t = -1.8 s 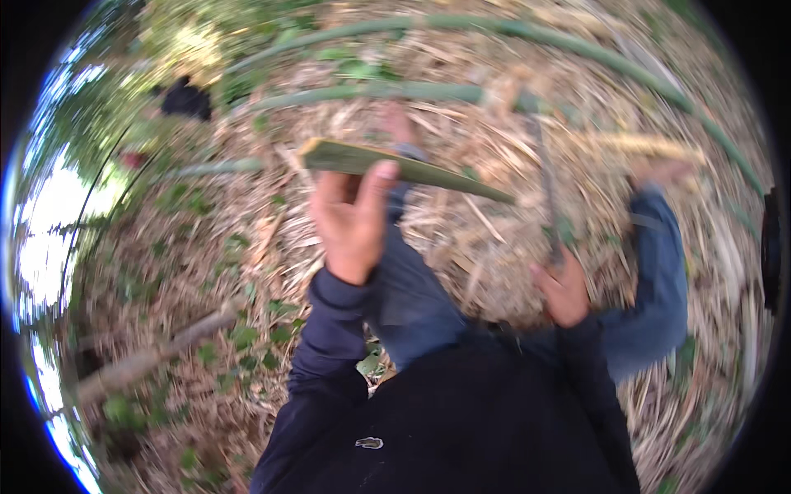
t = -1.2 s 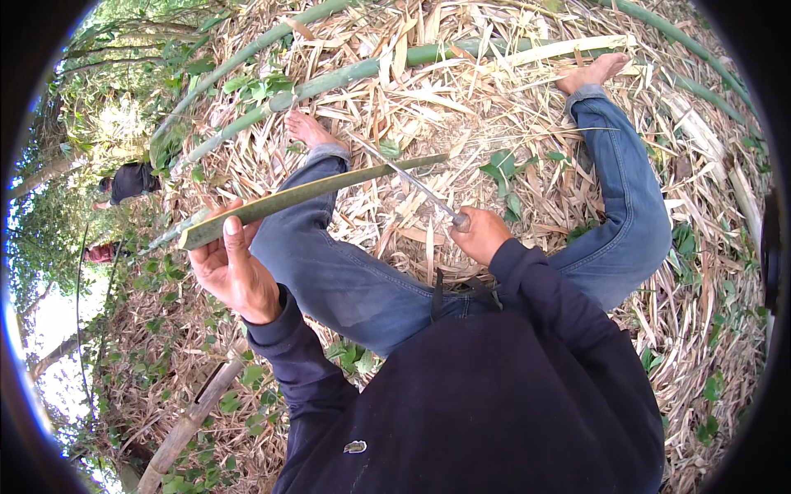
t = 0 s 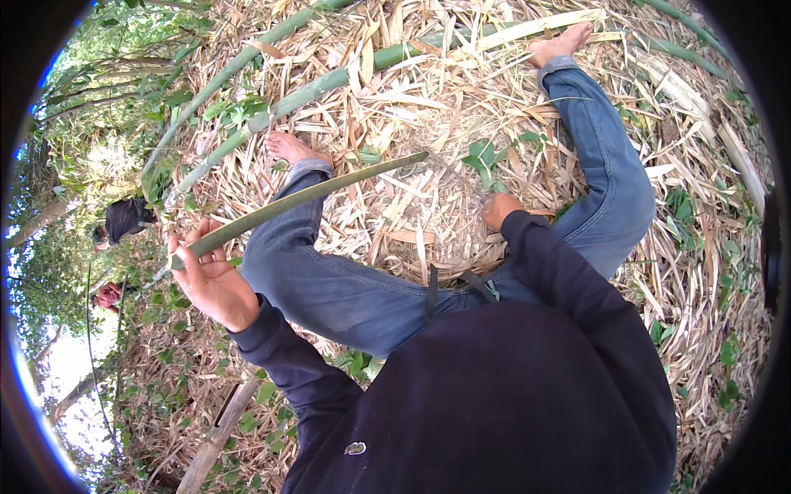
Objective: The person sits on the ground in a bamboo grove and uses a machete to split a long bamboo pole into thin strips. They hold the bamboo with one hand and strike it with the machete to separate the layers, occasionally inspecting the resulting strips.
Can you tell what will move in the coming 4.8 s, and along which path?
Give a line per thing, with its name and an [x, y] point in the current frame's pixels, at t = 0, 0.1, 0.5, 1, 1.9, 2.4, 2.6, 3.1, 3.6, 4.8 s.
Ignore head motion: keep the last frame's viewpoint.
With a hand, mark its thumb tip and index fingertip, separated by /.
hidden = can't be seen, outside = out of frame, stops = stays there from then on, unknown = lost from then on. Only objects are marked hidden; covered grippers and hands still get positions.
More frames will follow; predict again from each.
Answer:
machete: [455, 180] [450, 182] [374, 214] [416, 187] [400, 202] [449, 182] [373, 236] [441, 188] [406, 192] [449, 184]
split bamboo strip: [299, 198] [295, 205] [314, 216] [311, 218] [313, 217] [313, 210] [324, 210] [323, 208] [311, 204] [311, 212]
left hand: [174, 254]/[178, 235] [161, 275]/[177, 252] [166, 303]/[207, 296] [165, 299]/[206, 294] [174, 326]/[225, 308] [159, 326]/[200, 295] [172, 340]/[221, 308] [167, 327]/[216, 305] [152, 314]/[197, 274] [168, 315]/[203, 286]
right hand: [479, 212]/[489, 211] [470, 217]/[479, 213] [430, 248]/[435, 236] [455, 224]/[459, 217] [457, 237]/[462, 230] [467, 217]/[480, 216] [440, 253]/[447, 243] [470, 222]/[472, 217] [447, 239]/[451, 228] [465, 217]/[469, 214]

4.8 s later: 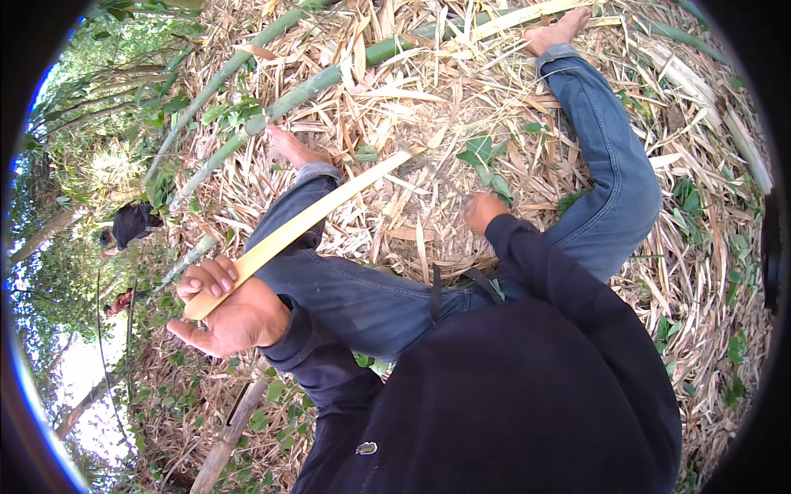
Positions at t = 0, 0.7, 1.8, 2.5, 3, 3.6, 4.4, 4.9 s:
machete: [447, 180] [391, 203] [408, 190] [293, 245] [353, 214] [457, 173] [443, 113] [443, 100]
split bamboo strip: [300, 224] [293, 221] [291, 210] [268, 211] [279, 209] [284, 182] outside [398, 73]
left hand: [171, 331]/[202, 302] [171, 314]/[192, 299] [163, 292]/[176, 271] [181, 260]/[177, 255] [182, 269]/[177, 261] [273, 190]/[221, 167] [331, 110]/[343, 112] [387, 223]/[391, 211]
right hand: [465, 213]/[469, 210] [453, 234]/[457, 227] [453, 228]/[459, 222] [384, 277]/[398, 262] [426, 251]/[432, 243] [473, 208]/[480, 204] [476, 182]/[488, 173] [506, 163]/[518, 148]

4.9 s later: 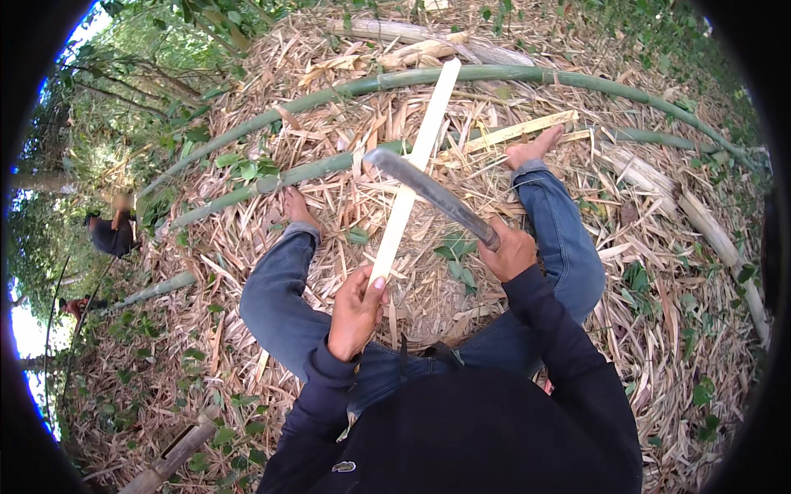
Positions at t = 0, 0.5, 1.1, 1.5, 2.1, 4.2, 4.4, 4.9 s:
machete: [439, 198] [433, 234] [410, 242] [472, 159] [514, 122] [595, 138] [577, 157] [572, 177]
split bamboo strip: [414, 170] [424, 189] [403, 189] [419, 204] [411, 225] [288, 192] [250, 202] [260, 136]
left hand: [382, 283]/[387, 275] [376, 308]/[381, 298] [372, 306]/[373, 294] [377, 320]/[379, 307] [380, 327]/[381, 312] [272, 308]/[268, 277] [230, 304]/[227, 273] [221, 209]/[223, 177]
right hand: [479, 253]/[490, 241] [503, 235]/[511, 224] [482, 267]/[485, 253] [510, 225]/[518, 210] [542, 179]/[547, 172] [560, 213]/[572, 230] [548, 228]/[559, 241] [557, 249]/[562, 255]

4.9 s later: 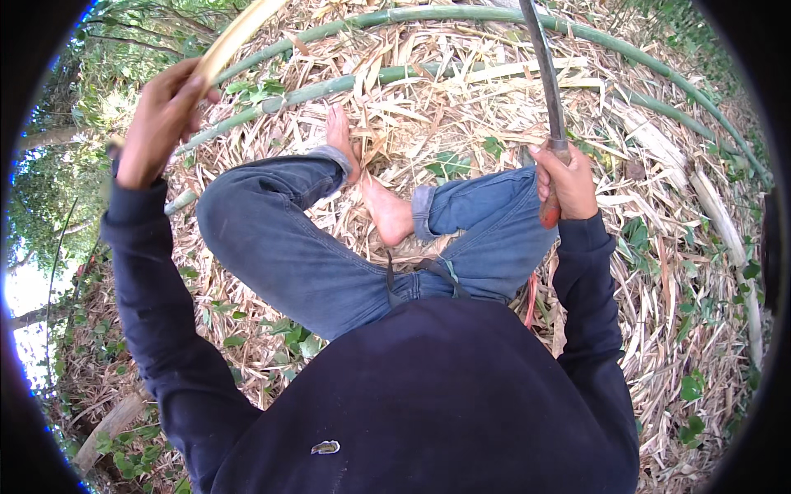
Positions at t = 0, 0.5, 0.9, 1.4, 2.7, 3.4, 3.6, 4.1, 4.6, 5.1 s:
machete: [548, 77] [466, 139] [417, 145] [411, 155] [378, 156] [402, 137] [380, 149] [420, 139] [379, 136] [391, 141]
split bamboo strip: [245, 27] [352, 172] [352, 141] [271, 117] [312, 113] [307, 102] [306, 106] [298, 97] [299, 94] [297, 101]
left hand: [204, 80]/[212, 62] [338, 173]/[346, 167] [272, 172]/[283, 157] [227, 137]/[236, 122] [218, 97]/[226, 111] [232, 99]/[231, 105] [229, 103]/[228, 108] [221, 98]/[216, 98] [246, 102]/[236, 107] [237, 107]/[230, 108]
right hand: [532, 147]/[539, 157] [463, 187]/[468, 191] [434, 192]/[443, 193] [420, 203]/[426, 197] [415, 183]/[421, 183] [422, 173]/[427, 171] [426, 174]/[431, 174] [436, 166]/[442, 166] [395, 158]/[399, 157] [418, 162]/[420, 162]

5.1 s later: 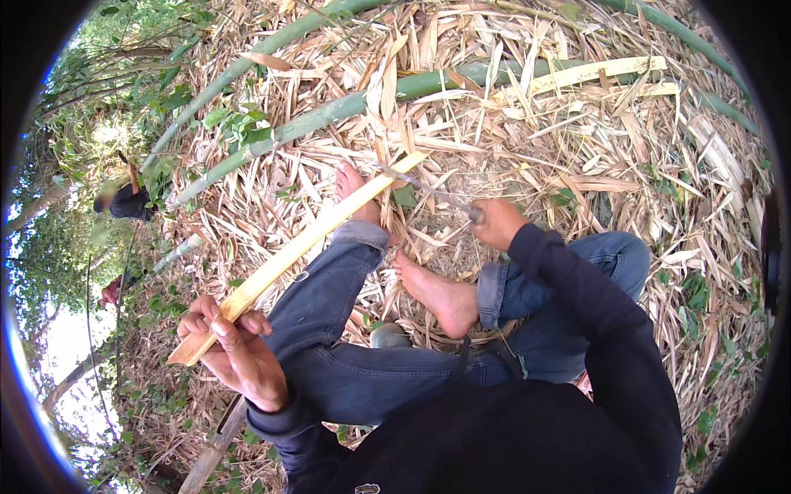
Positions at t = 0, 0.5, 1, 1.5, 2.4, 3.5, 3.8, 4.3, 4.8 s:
machete: [433, 193] [438, 182] [663, 149] hidden [451, 309] [486, 260] [591, 160] [485, 241] [545, 198]
split bamboo strip: [297, 248] [302, 262] [535, 216] [574, 311] [430, 336] [455, 331] [429, 330] [438, 327] [446, 329]
left hand: [216, 320]/[206, 315] [196, 358]/[191, 353] [296, 373]/[282, 322] [584, 376]/[599, 335] [412, 376]/[425, 378] [420, 394]/[428, 400] [416, 389]/[427, 386] stops
right hand: [473, 224]/[475, 218] [462, 233]/[472, 218] [632, 148]/[617, 157] [741, 272]/[729, 256] [524, 333]/[536, 321] [574, 270]/[586, 262] [606, 252]/[620, 245] [543, 297]/[556, 285] [576, 262]/[588, 251]

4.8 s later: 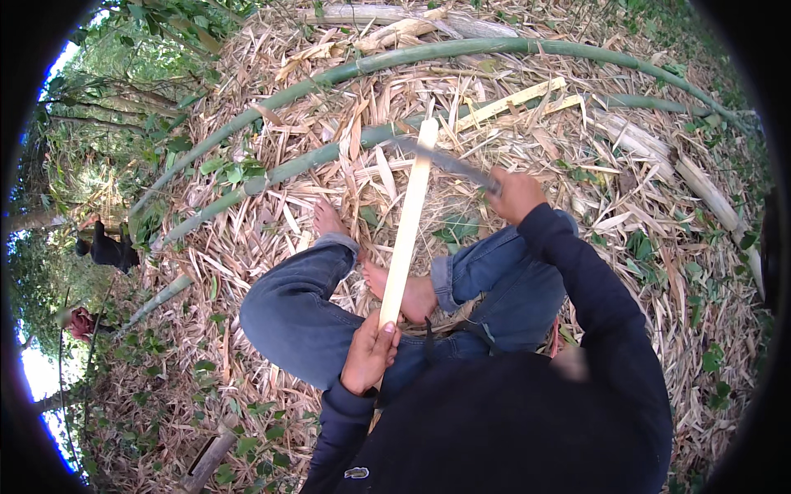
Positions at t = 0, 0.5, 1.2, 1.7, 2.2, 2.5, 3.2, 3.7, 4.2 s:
machete: [450, 163] [449, 155] [418, 195] [425, 212] [442, 135] [452, 185] [450, 210] [475, 201] [407, 247]
split bamboo strip: [400, 262] [382, 258] [386, 259] [392, 263] [386, 278] [320, 235] [396, 217] [412, 257] [357, 359]
left hand: [392, 324]/[402, 324] [379, 315]/[395, 319] [381, 314]/[393, 324] [382, 318]/[393, 330] [363, 294]/[358, 299] [327, 223]/[317, 217] [427, 245]/[434, 242] [423, 275]/[434, 269] [365, 381]/[370, 357]
right hand: [490, 202]/[495, 190] [488, 205]/[495, 198] [481, 231]/[484, 217] [493, 207]/[495, 193] [480, 194]/[489, 181] [472, 234]/[483, 230] [453, 259]/[449, 262] [480, 252]/[485, 256] [446, 297]/[451, 295]

